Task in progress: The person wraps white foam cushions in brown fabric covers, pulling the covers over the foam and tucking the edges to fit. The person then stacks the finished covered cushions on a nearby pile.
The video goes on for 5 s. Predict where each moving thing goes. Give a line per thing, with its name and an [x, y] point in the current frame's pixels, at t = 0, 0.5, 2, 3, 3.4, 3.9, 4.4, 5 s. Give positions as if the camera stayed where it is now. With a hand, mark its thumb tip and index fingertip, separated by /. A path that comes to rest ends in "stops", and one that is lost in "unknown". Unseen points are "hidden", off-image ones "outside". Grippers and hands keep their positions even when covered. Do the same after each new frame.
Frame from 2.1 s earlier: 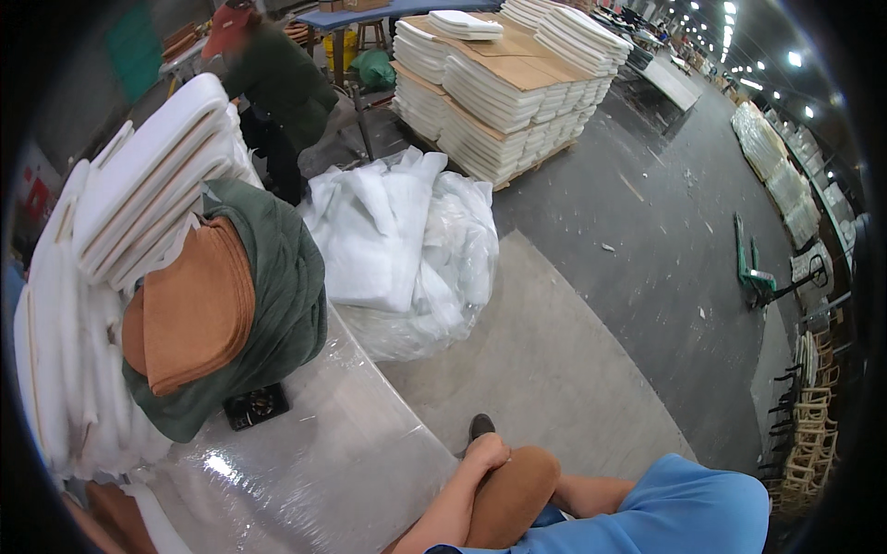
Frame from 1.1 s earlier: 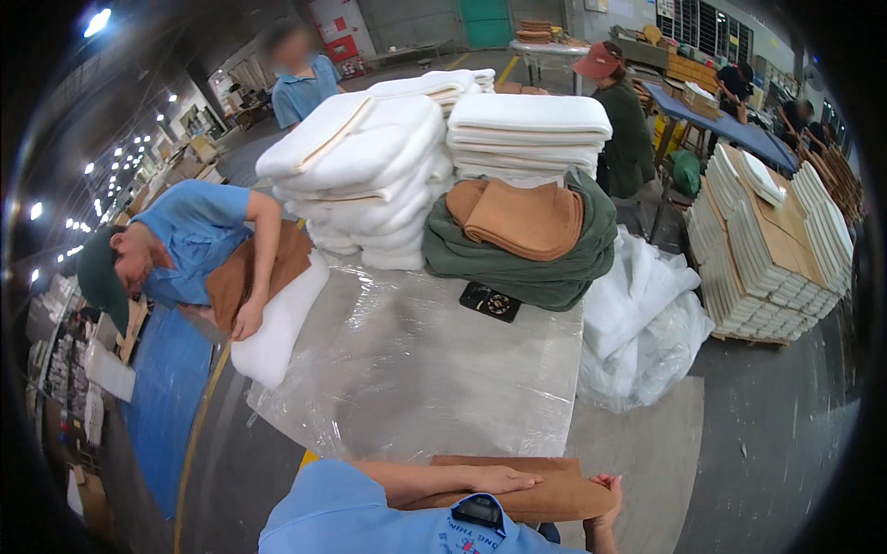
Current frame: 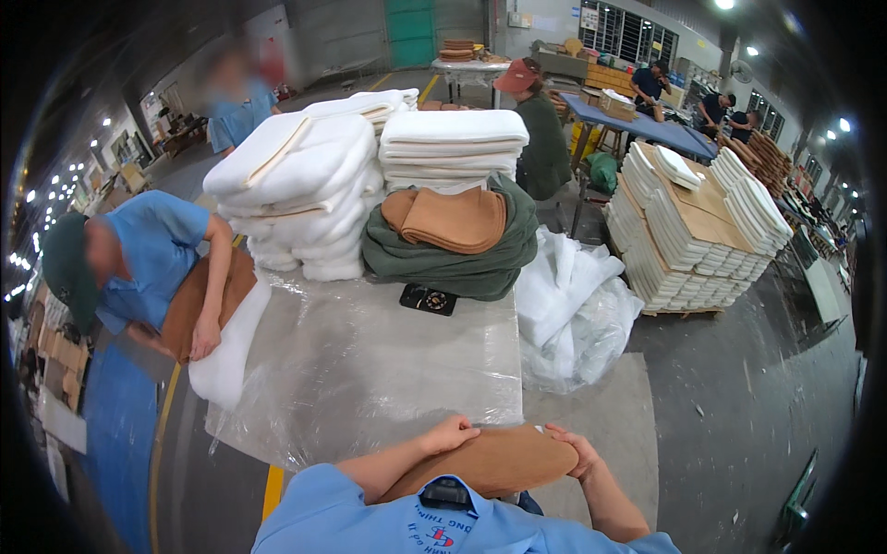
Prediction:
foam cushion with brown fabric cover: [485, 463] [477, 451] [465, 459] [463, 465] [451, 467] [460, 468] [456, 465] [450, 466]
left hand: [483, 430]/[474, 431] [467, 422]/[458, 425] [426, 429]/[414, 435] [416, 441]/[408, 454] [410, 447]/[401, 452] [408, 443]/[402, 453] [396, 435]/[388, 437] [366, 468]/[379, 468]
right hand: [555, 432]/[543, 423] [509, 427]/[513, 406] [487, 404]/[486, 414] [485, 411]/[486, 423] [483, 406]/[483, 417] [488, 409]/[493, 425] [484, 409]/[483, 414] [493, 404]/[494, 404]

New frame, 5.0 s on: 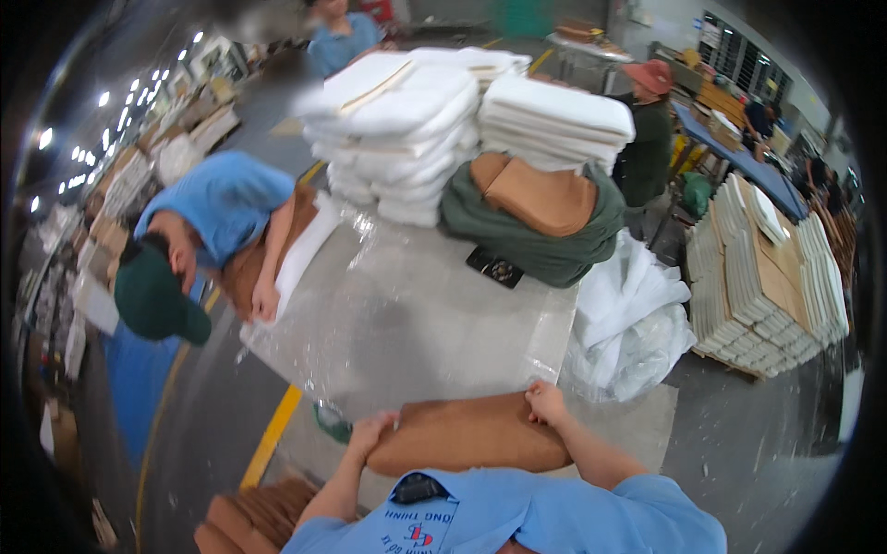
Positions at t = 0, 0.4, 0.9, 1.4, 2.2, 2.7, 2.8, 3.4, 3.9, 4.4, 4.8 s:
foam cushion with brown fabric cover: [468, 436] [460, 448] [460, 428] [512, 361] [488, 421] [502, 433] [499, 434] [515, 446] [518, 451] [515, 445] [512, 465]
left hand: [390, 411]/[402, 415] [360, 442]/[386, 432] [361, 403]/[391, 394] [442, 360]/[455, 358] [493, 398]/[496, 413] [502, 409]/[493, 407] [508, 401]/[496, 404] [519, 395]/[510, 396] [521, 400]/[513, 400] [565, 414]/[553, 413] [582, 429]/[574, 425]
right hand: [533, 392]/[533, 392] [577, 436]/[562, 441] [527, 446]/[531, 414] [546, 387]/[559, 363] [546, 417]/[540, 411] [539, 425]/[538, 419] [542, 428]/[539, 422] [558, 414]/[547, 414] [542, 421]/[535, 424] [535, 448]/[529, 450] [532, 452]/[525, 455]

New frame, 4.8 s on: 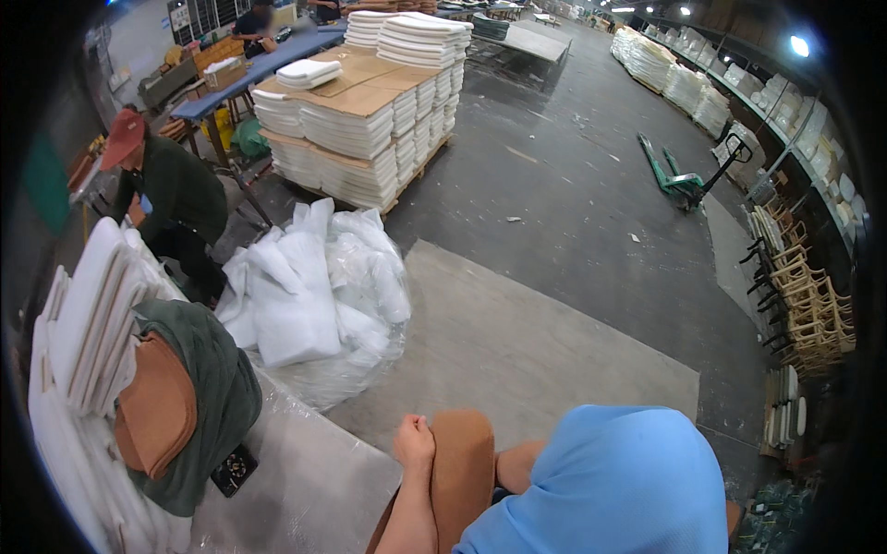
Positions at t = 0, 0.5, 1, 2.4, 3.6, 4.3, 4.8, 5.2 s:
foam cushion with brown fabric cover: [457, 485] [462, 485] [432, 471] [428, 464] [445, 507] [432, 532] [449, 513] [455, 512]
left hand: [423, 417]/[417, 421] [415, 411]/[412, 415] [400, 423]/[390, 431] [393, 459]/[384, 459] [385, 526]/[393, 531] outside outside outside
right hand: [443, 457]/[446, 459] [445, 460]/[450, 462] [447, 447]/[450, 450] [414, 426]/[409, 435] [366, 488]/[375, 477] [413, 465]/[373, 435] [410, 453]/[409, 410] [402, 432]/[426, 412]

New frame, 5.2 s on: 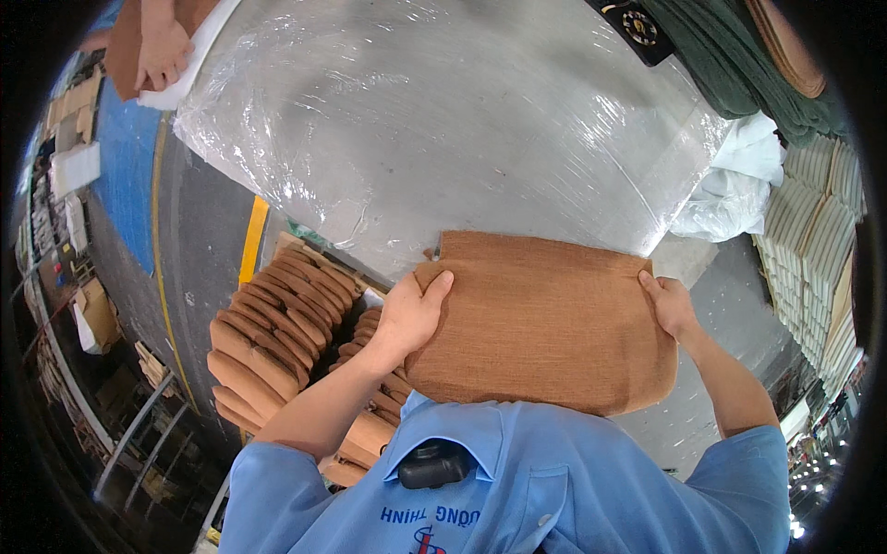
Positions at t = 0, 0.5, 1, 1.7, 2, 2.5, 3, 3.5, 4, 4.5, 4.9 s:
foam cushion with brown fabric cover: [541, 325] [546, 297] [636, 202] [569, 319] [561, 316] [543, 297] [530, 297] [537, 321] [538, 336] [536, 337] [525, 322]
left hand: [448, 272]/[437, 278] [419, 227]/[441, 234] [595, 381]/[570, 287] [551, 394]/[619, 337] [534, 374]/[593, 324] [624, 303]/[628, 288] [613, 289]/[596, 267] [606, 319]/[581, 307] [593, 314]/[578, 311] [598, 319]/[583, 317] [618, 314]/[621, 290]
right hand: [641, 272]/[647, 298] [646, 260]/[642, 271] [656, 281]/[629, 249] [606, 322]/[601, 321] [598, 314]/[597, 299] [580, 302]/[576, 302] [589, 304]/[588, 297] [595, 315]/[591, 301] [600, 335]/[593, 321] [596, 330]/[588, 316] [589, 314]/[580, 299]

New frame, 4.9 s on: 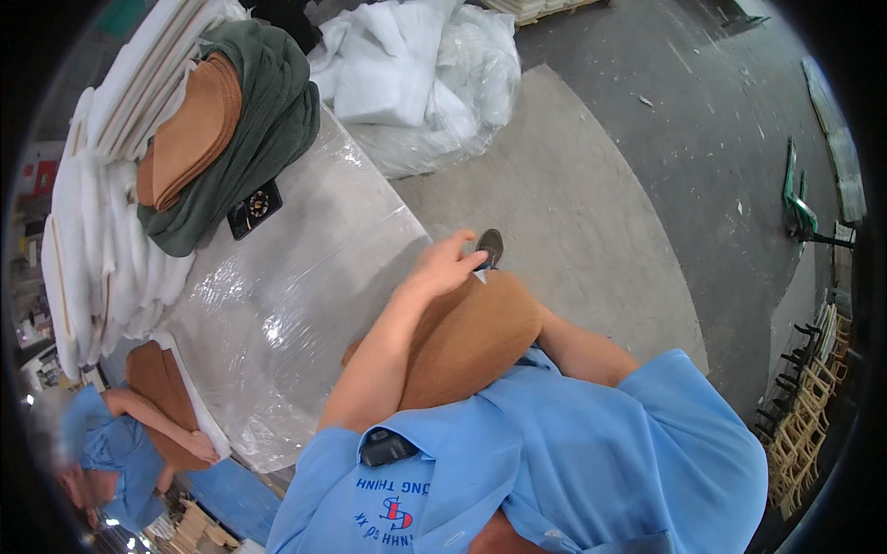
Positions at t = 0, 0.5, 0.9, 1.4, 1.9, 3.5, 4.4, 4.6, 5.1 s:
foam cushion with brown fabric cover: [457, 343] [432, 339] [432, 343] [443, 351] [432, 350] [314, 296] [431, 322] [440, 315] [451, 304]
left hand: [479, 255]/[469, 242] [400, 296]/[394, 304] [385, 320]/[385, 328] [380, 310]/[378, 323] [374, 334]/[367, 343] [280, 326]/[289, 295] [402, 283]/[409, 289] [404, 285]/[396, 287] [439, 240]/[425, 254]
right hand: [482, 279]/[467, 283] [482, 248]/[484, 240] [436, 255]/[441, 265] [441, 247]/[447, 261] [437, 244]/[444, 251] [330, 325]/[318, 269] [469, 297]/[461, 292] [476, 295]/[466, 292] [488, 243]/[467, 243]

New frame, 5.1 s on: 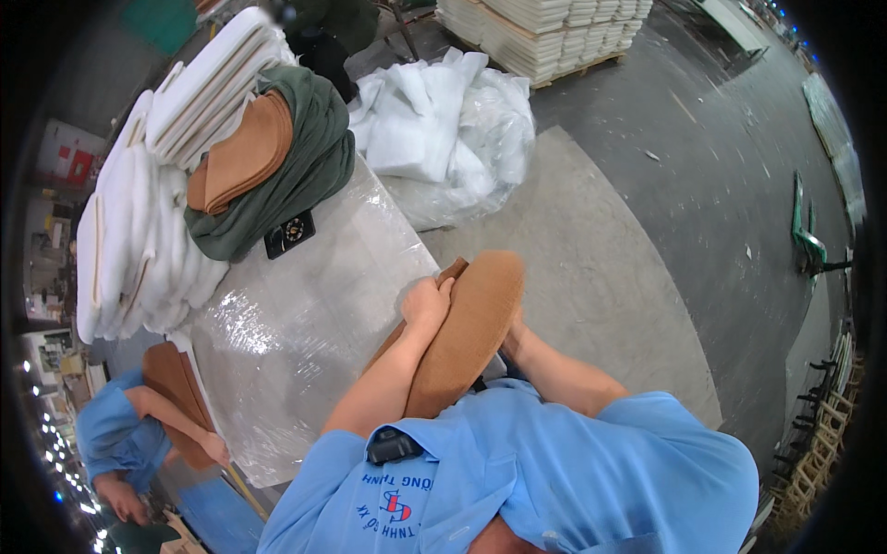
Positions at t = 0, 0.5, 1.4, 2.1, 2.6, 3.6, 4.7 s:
foam cushion with brown fabric cover: [457, 337] [473, 338] [481, 348] [490, 348] [461, 347] [370, 334] [416, 310]
left hand: [449, 279]/[437, 291] [449, 280]/[439, 295] [497, 270]/[488, 284] [500, 269]/[490, 280] [356, 354]/[351, 353] [406, 434]/[366, 392] [367, 193]/[371, 187]
right hand: [492, 282]/[474, 281] [479, 284]/[460, 291] [491, 281]/[470, 286] [498, 278]/[479, 287] [536, 266]/[531, 272] [368, 183]/[355, 183] [385, 214]/[385, 197]

